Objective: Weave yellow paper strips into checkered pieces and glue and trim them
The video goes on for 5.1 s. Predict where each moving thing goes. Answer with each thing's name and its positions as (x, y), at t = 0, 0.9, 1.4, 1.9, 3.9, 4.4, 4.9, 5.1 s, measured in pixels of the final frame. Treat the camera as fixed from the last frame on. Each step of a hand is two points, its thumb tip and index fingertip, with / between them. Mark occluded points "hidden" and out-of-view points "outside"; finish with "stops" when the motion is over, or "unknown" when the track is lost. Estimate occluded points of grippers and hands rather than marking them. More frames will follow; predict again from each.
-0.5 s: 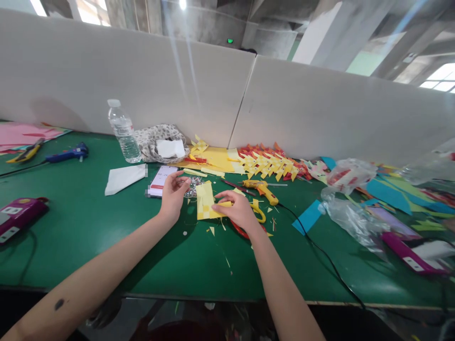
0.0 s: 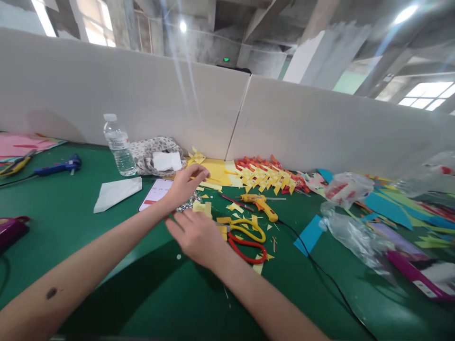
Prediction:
woven yellow paper piece: (203, 209) (203, 209) (203, 209) (203, 209) (209, 224) (207, 212) (205, 207) (195, 194)
large yellow paper sheets: (218, 172) (210, 171) (205, 160) (206, 153) (210, 173) stops
left hand: (207, 173)/(209, 176) (193, 180)/(189, 180) (193, 153)/(190, 154) (187, 153)/(182, 154) (202, 233)/(199, 222) (198, 229)/(202, 224) (197, 212)/(196, 209) (184, 191)/(184, 192)
right hand: (177, 229)/(168, 224) (220, 183)/(217, 179) (224, 158)/(221, 159) (235, 174)/(238, 175) (255, 254)/(243, 236) stops

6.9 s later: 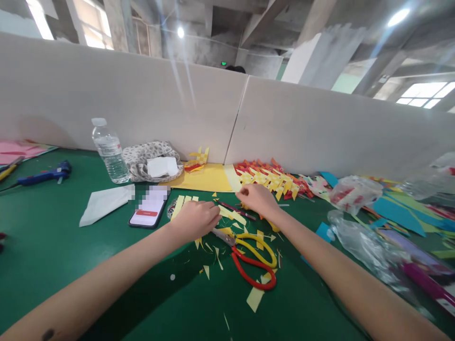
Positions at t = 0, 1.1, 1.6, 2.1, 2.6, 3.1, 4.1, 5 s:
woven yellow paper piece: (183, 206) (187, 215) (187, 215) (188, 211) (195, 213) (197, 216) (195, 217) (200, 210)
yellow paper strip: hidden hidden hidden (224, 199) (215, 202) (221, 205) (224, 204) (219, 220)
left hand: (219, 213)/(210, 218) (192, 188)/(191, 185) (188, 182)/(184, 185) (182, 216)/(164, 226) (184, 224)/(173, 228) (188, 228)/(178, 233) (192, 234)/(191, 222) (211, 227)/(208, 217)
right hand: (238, 195)/(241, 201) (207, 174)/(209, 168) unknown

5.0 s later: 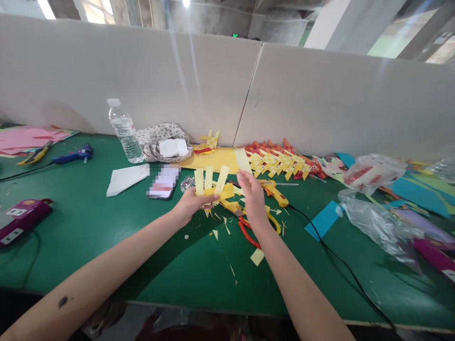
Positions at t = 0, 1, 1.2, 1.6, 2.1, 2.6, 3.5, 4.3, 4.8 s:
woven yellow paper piece: (210, 185) (206, 193) (205, 191) (209, 193) (214, 193) (218, 191) (217, 191) stops
left hand: (220, 196)/(217, 190) (212, 191)/(211, 189) (211, 190)/(209, 188) (210, 190)/(208, 187) (213, 194)/(211, 191) (214, 193)/(211, 188) (215, 197)/(214, 195) (213, 194)/(211, 193) (212, 192)/(210, 189)
right hand: (238, 177)/(237, 173) (217, 192)/(220, 191) (217, 196)/(223, 183) (225, 186)/(236, 172) (221, 191)/(231, 177) (220, 193)/(232, 175) (218, 194)/(229, 175) stops

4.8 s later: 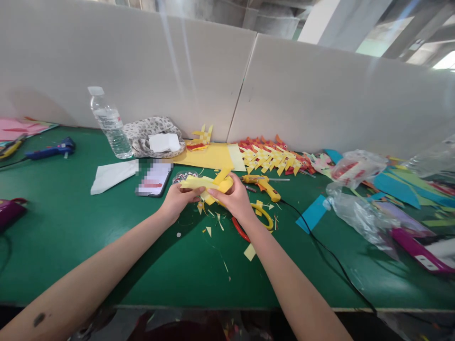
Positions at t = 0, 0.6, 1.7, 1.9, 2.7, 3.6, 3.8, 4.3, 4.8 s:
woven yellow paper piece: (208, 187) (203, 181) (203, 183) (203, 183) (210, 196) (212, 179) (211, 179) (212, 181) (208, 188)
left hand: (205, 188)/(204, 185) (206, 189)/(203, 182) (210, 196)/(207, 188) (210, 195)/(207, 186) (207, 189)/(205, 189) (207, 188)/(200, 176) (210, 195)/(206, 184) (208, 195)/(204, 190) (205, 190)/(197, 182)
right hand: (210, 190)/(221, 171) (214, 187)/(224, 170) (210, 188)/(220, 178) (216, 184)/(225, 176) (216, 184)/(226, 172) (223, 180)/(235, 172) (222, 180)/(234, 172) (215, 185)/(223, 179) (207, 194)/(214, 182)

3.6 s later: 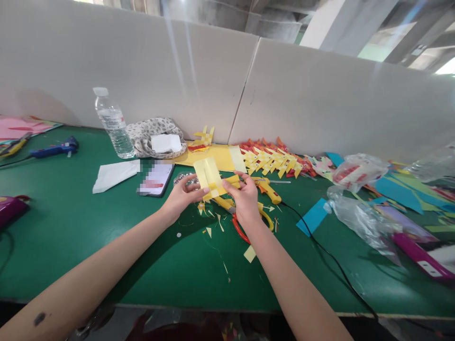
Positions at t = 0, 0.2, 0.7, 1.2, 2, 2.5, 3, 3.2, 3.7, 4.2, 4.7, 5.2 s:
woven yellow paper piece: (213, 180) (213, 180) (213, 182) (209, 188) (212, 184) (208, 190) (183, 167) (190, 171) (197, 176) (212, 190) (207, 217) (209, 211)
yellow paper strip: hidden hidden hidden hidden hidden hidden (213, 196) (211, 194) (237, 173) (235, 182) (248, 177) (238, 180)
left hand: (208, 189)/(202, 177) (210, 195)/(206, 185) (209, 195)/(205, 191) (206, 190)/(198, 183) (211, 200)/(209, 190) (213, 201)/(213, 194) (193, 178)/(190, 173) (198, 182)/(195, 177) (201, 185)/(198, 178) (209, 197)/(210, 192) (204, 216)/(204, 200) (208, 210)/(203, 198)
right hand: (224, 181)/(236, 173) (223, 181)/(235, 173) (216, 186)/(224, 180) (208, 195)/(215, 183) (214, 189)/(221, 181) (212, 190)/(217, 189) (217, 187)/(220, 186) (212, 199)/(213, 191) (231, 177)/(239, 175) (249, 168)/(236, 168) (252, 172)/(261, 161) (247, 181)/(244, 163)

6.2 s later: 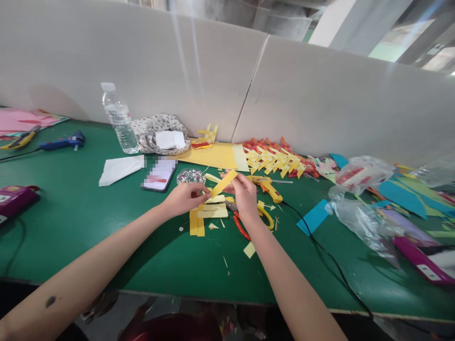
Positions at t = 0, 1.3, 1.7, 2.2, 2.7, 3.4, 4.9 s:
yellow paper strip: (223, 184) (228, 185) (228, 185) (228, 186) (228, 185) (227, 187) (225, 198)
left hand: (211, 197)/(208, 199) (214, 214)/(208, 206) (215, 214)/(206, 207) (215, 214)/(208, 205) (214, 214)/(210, 205) (215, 214)/(211, 204) (196, 202)/(201, 203)
right hand: (231, 174)/(226, 171) (233, 180)/(246, 162) (232, 180)/(243, 163) (232, 180)/(242, 163) (233, 180)/(242, 164) (234, 180)/(241, 164) (226, 188)/(221, 179)

